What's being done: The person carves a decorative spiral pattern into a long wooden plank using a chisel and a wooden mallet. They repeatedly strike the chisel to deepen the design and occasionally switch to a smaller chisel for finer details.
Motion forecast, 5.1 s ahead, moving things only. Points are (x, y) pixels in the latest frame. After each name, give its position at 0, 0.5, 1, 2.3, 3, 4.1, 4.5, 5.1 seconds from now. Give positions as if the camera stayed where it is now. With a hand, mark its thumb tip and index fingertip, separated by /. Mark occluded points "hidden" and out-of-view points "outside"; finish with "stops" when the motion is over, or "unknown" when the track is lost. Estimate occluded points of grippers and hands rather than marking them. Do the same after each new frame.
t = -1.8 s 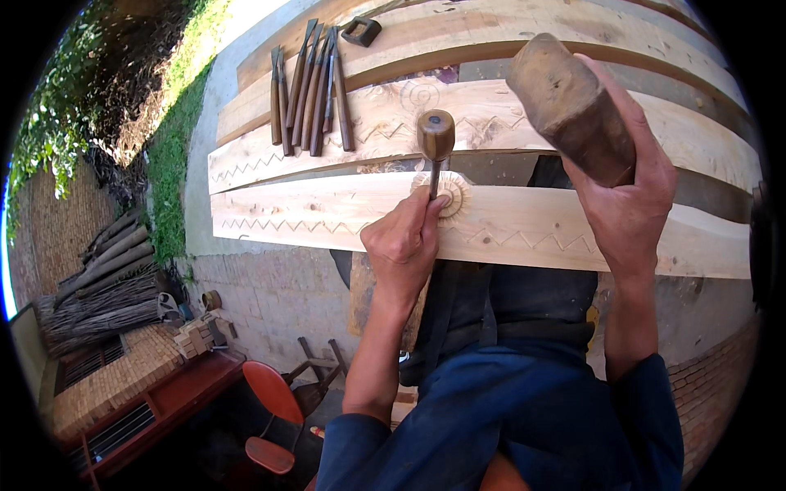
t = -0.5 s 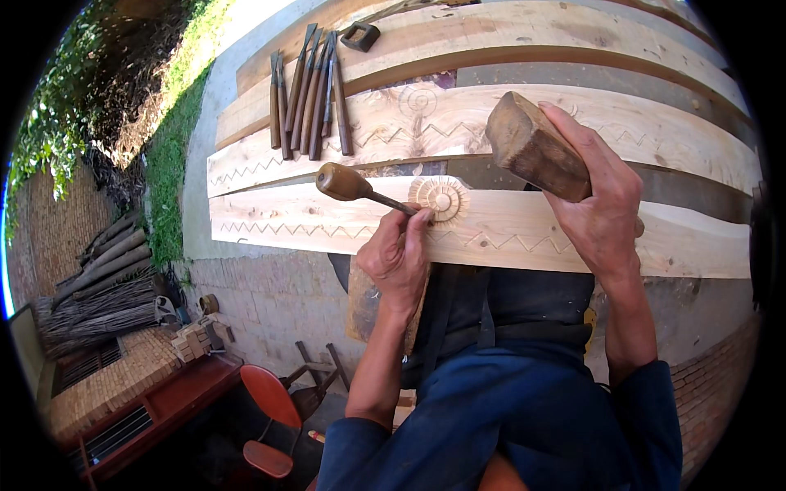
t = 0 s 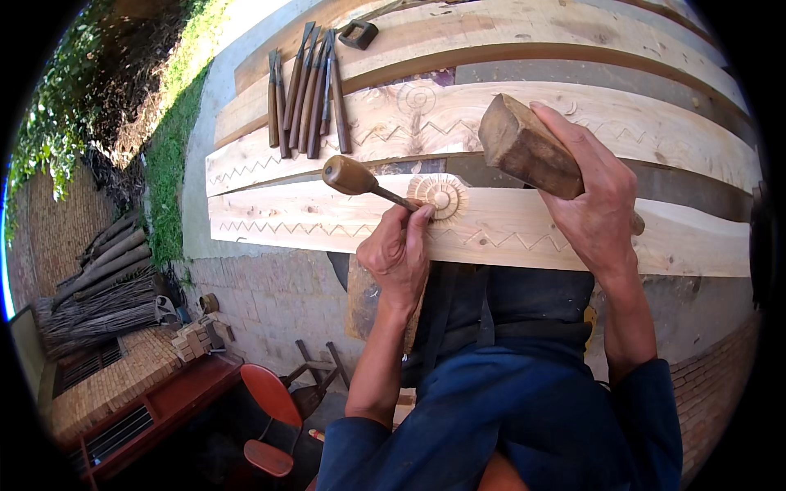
chisel with bulbous wooden handle: (376, 190) (414, 154) (428, 157) (384, 199) (410, 155) (370, 200) (388, 163) (401, 156)
wooden mallet: (540, 153) (521, 22) (511, 95) (530, 144) (458, 17) (499, 128) (486, 97) (431, 74)
left hand: (422, 207)/(415, 206) (435, 197)/(425, 194) (437, 198)/(429, 190) (426, 210)/(424, 206) (436, 198)/(429, 192) (423, 208)/(422, 202) (433, 196)/(427, 191) (440, 193)/(432, 189)
right hand: (542, 171)/(537, 106) (506, 64)/outside (529, 98)/(464, 40) (527, 155)/(515, 92) (456, 49)/outside (519, 139)/(471, 79) (500, 103)/(457, 43) (443, 52)/(379, 25)

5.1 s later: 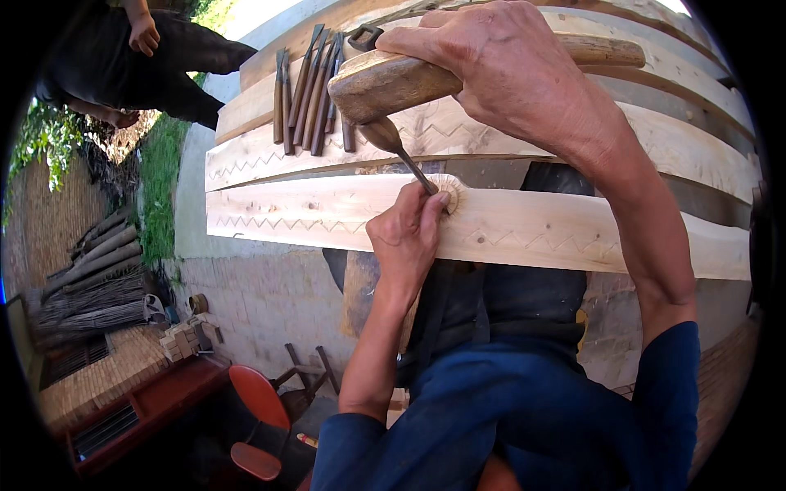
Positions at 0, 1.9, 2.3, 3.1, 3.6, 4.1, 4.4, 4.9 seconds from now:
chisel with bulbous wooden handle: (404, 156) (395, 166) (418, 198) (383, 177) (383, 178) (375, 184) (370, 188) (362, 195)
wooden mallet: (442, 76) (361, 34) (445, 76) (446, 102) (433, 108) (381, 106) (382, 100) (397, 118)
left hand: (441, 193)/(433, 190) (441, 191)/(436, 186) (448, 199)/(443, 194) (437, 187)/(433, 186) (438, 189)/(431, 186) (435, 191)/(425, 186) (435, 194)/(426, 190) (422, 190)/(419, 185)
right hand: (454, 57)/(397, 28) (395, 42)/(366, 27) (447, 88)/(401, 19) (461, 109)/(405, 58) (443, 113)/(389, 66) (328, 128)/(296, 123) (337, 124)/(324, 119) (398, 98)/(343, 76)

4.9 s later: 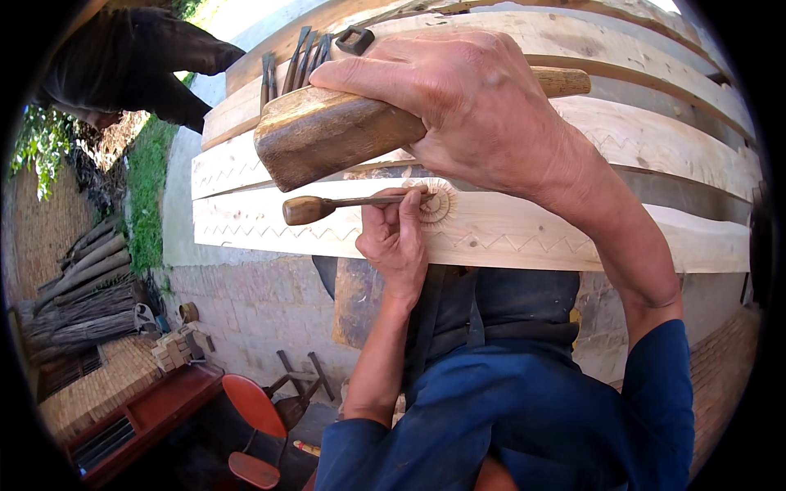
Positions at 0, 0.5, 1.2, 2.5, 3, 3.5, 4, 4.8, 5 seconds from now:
chisel with bulbous wooden handle: (350, 201) (363, 196) (370, 193) (351, 207) (368, 203) (370, 203) (345, 223) (383, 228) (374, 228)
wooden mallet: (387, 123) (392, 133) (386, 135) (400, 134) (403, 139) (375, 144) (327, 177) (402, 160) (401, 160)
left hand: (412, 195)/(408, 189) (422, 191)/(413, 186) (427, 191)/(419, 186) (414, 189)/(407, 186) (423, 189)/(415, 187) (422, 190)/(414, 187) (430, 210)/(403, 197) (424, 194)/(416, 192) (403, 190)/(398, 191)
right hand: (388, 102)/(330, 79) (387, 123)/(341, 99) (395, 128)/(333, 96) (406, 130)/(338, 85) (403, 140)/(341, 95) (364, 117)/(338, 108) (321, 157)/(293, 152) (394, 148)/(334, 110) (397, 156)/(341, 113)

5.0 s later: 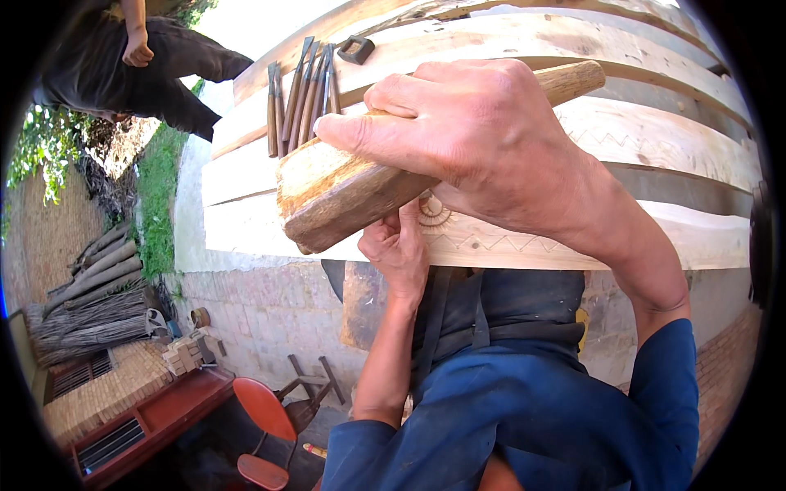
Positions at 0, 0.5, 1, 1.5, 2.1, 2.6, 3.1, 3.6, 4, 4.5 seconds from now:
chisel with bulbous wooden handle: (380, 232) (359, 232) hidden hidden (359, 240) (367, 240) (379, 240) (460, 237) (466, 219) (343, 213)
wooden mallet: (399, 166) (400, 168) (382, 192) (416, 176) (511, 118) (481, 139) (488, 138) (598, 345) (506, 258) (599, 182)
left hand: (408, 194)/(402, 195) (415, 198)/(410, 200) (434, 217)/(416, 207) (430, 243)/(415, 224) (404, 200)/(398, 196) (414, 203)/(408, 199) (421, 203)/(413, 199) (449, 201)/(438, 203) (456, 210)/(447, 198) (383, 183)/(383, 180)
right hand: (397, 162)/(342, 124) (394, 163)/(342, 128) (371, 187)/(314, 164) (351, 253)/(311, 248) (494, 169)/(504, 101) (477, 190)/(484, 126) (484, 186)/(489, 119) (550, 264)/(560, 257) (531, 233)/(507, 259) (595, 167)/(575, 128)

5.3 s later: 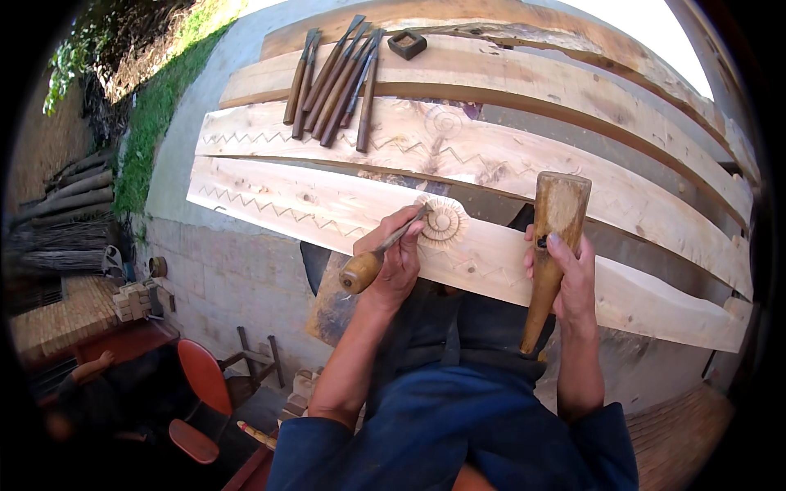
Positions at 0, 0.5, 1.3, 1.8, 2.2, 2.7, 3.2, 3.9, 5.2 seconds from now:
chisel with bulbous wooden handle: (383, 248) (383, 247) (383, 245) (412, 261) (459, 254) (481, 245) (382, 232) (492, 220) (492, 205)
wooden mallet: (554, 243) (551, 243) (549, 244) (547, 244) (607, 310) (589, 361) (603, 258) (568, 255) (573, 247)
left hand: (421, 220)/(415, 209) (422, 221)/(414, 211) (421, 220)/(418, 211) (432, 226)/(424, 214) (450, 226)/(442, 219) (457, 225)/(448, 227) (413, 206)/(406, 199) (553, 242)/(550, 189) (547, 214)/(529, 166)
right hand: (550, 233)/(539, 221) (547, 232)/(538, 219) (545, 233)/(536, 221) (538, 241)/(532, 228) (562, 293)/(598, 261) (570, 295)/(588, 271) (576, 268)/(590, 236) (551, 247)/(557, 231) (555, 243)/(566, 224)

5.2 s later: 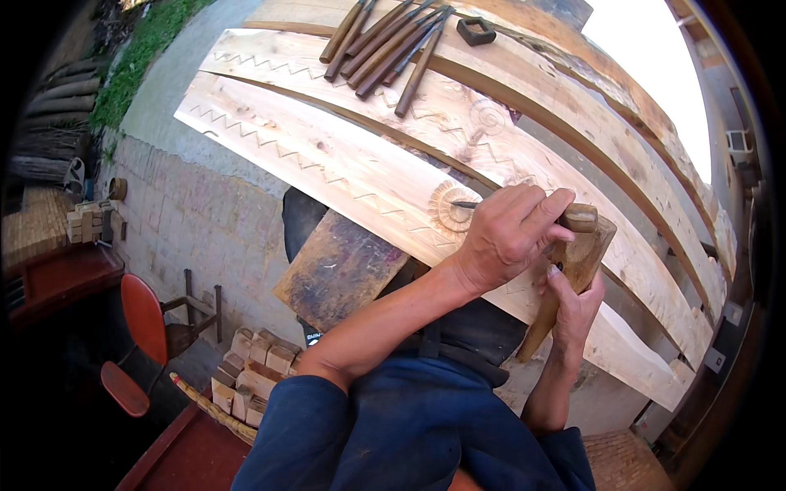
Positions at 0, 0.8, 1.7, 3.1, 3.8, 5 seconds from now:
chisel with bulbous wooden handle: (522, 212) (522, 214) (529, 209) (524, 208) (407, 159) (448, 162)
wooden mallet: (570, 273) (639, 270) (617, 261) (624, 221) (649, 268) (629, 248)
left hand: (568, 237)/(571, 190) (559, 243)/(552, 205) (574, 226)/(567, 196) (567, 218)/(562, 194) (418, 172)/(417, 159) (448, 200)/(447, 187)
right hand: (557, 265)/(568, 250) (604, 266)/(641, 253) (590, 270)/(624, 250) (603, 226)/(640, 205) (622, 260)/(650, 250) (595, 254)/(630, 242)

